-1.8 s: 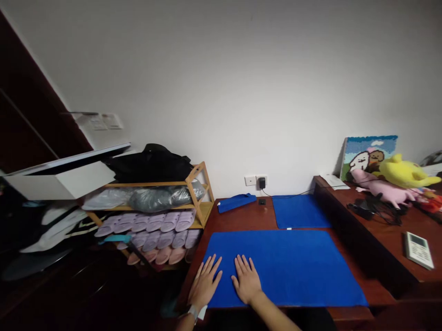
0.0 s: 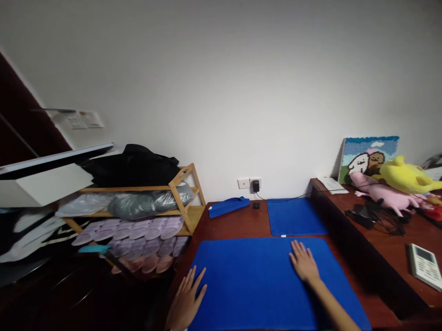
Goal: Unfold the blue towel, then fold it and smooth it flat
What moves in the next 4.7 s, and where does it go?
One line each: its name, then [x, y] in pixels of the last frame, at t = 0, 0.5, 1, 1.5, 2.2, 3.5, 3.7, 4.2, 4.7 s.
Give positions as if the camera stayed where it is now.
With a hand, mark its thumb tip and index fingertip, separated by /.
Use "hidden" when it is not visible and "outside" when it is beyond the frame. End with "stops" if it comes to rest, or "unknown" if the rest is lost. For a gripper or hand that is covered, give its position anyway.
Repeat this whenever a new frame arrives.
left hand: [204, 285]/[204, 267] [212, 250]/[210, 241] [213, 247]/[211, 237] stops
right hand: [290, 255]/[292, 242] [319, 252]/[320, 241] [309, 251]/[308, 239] [280, 250]/[281, 239] [317, 247]/[320, 237] [314, 246]/[319, 236] [314, 245]/[318, 236] [314, 245]/[318, 235] [319, 245]/[319, 236]

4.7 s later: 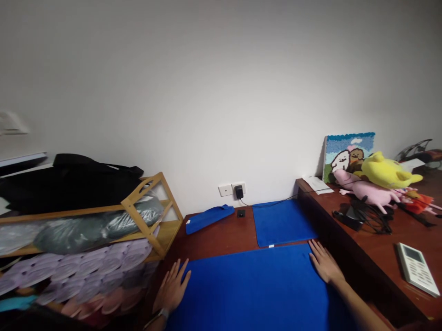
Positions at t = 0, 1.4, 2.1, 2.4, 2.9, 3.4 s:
right hand: [310, 254]/[310, 242] [307, 253]/[307, 242] [247, 269]/[250, 253] [303, 257]/[303, 244] [263, 255]/[266, 244] [268, 265]/[269, 251]

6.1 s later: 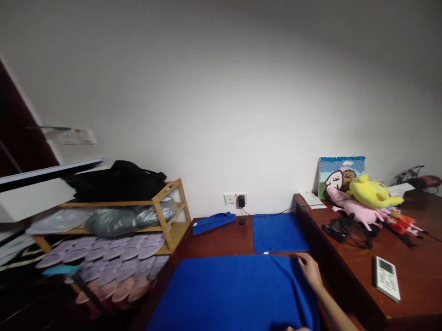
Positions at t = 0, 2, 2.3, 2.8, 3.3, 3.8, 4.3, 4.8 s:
large blue towel: [238, 293] [162, 318] outside outside outside outside outside [246, 317]
right hand: [299, 257]/[294, 256] [208, 247]/[215, 248] [237, 243]/[238, 241] [269, 261]/[266, 255] [287, 272]/[281, 264] [292, 275]/[286, 266] [306, 273]/[299, 261] [236, 245]/[233, 238]

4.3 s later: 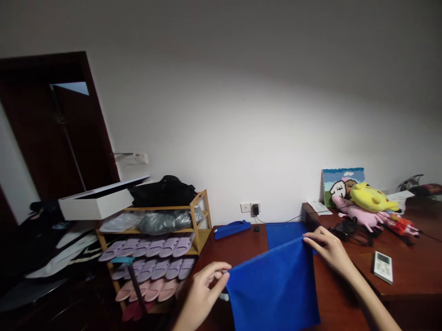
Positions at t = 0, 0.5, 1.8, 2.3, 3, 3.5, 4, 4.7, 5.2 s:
large blue towel: [274, 290] [269, 285] hidden [251, 290] stops
left hand: [229, 274]/[231, 271] [228, 298]/[233, 286] unknown
right hand: [307, 240]/[303, 238] [257, 237]/[254, 232] [276, 291]/[277, 279] [272, 263]/[276, 256] [274, 267]/[277, 259] stops

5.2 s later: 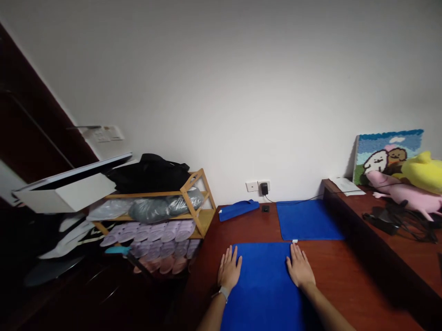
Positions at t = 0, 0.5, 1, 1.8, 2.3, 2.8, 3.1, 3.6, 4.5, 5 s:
left hand: [240, 257]/[235, 247] [240, 256]/[235, 246] [278, 266]/[277, 250] [243, 268]/[236, 255] [276, 282]/[273, 262] [240, 292]/[232, 274] [237, 293]/[228, 275] [235, 294]/[228, 276] [241, 301]/[235, 281] [239, 301]/[233, 281]
right hand: [287, 258]/[291, 246] [287, 265]/[292, 252] [288, 267]/[291, 254] [288, 273]/[293, 258] [292, 287]/[296, 269] [291, 287]/[296, 270] [292, 293]/[295, 275] [295, 310]/[298, 288] [295, 312]/[297, 289] [292, 290]/[296, 272]

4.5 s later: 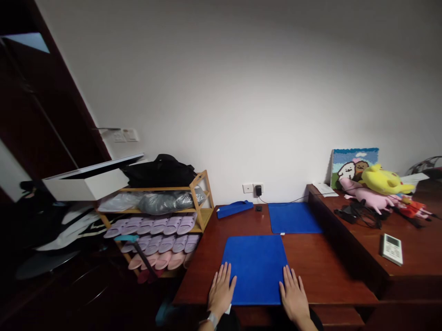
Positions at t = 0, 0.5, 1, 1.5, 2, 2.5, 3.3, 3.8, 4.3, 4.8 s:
left hand: [238, 276]/[233, 263] [235, 277]/[231, 263] [236, 276]/[229, 263] [279, 269]/[276, 257] [239, 265]/[231, 255] [237, 266]/[230, 254] [244, 254]/[237, 245] [233, 256]/[226, 246] [242, 244]/[241, 236] [251, 241]/[246, 233]
right hand: [280, 284]/[283, 269] [279, 268]/[283, 256] [279, 268]/[282, 256] [280, 270]/[281, 258] [280, 268]/[282, 256] [274, 252]/[278, 244] [275, 253]/[279, 244] [271, 242]/[275, 234] stops

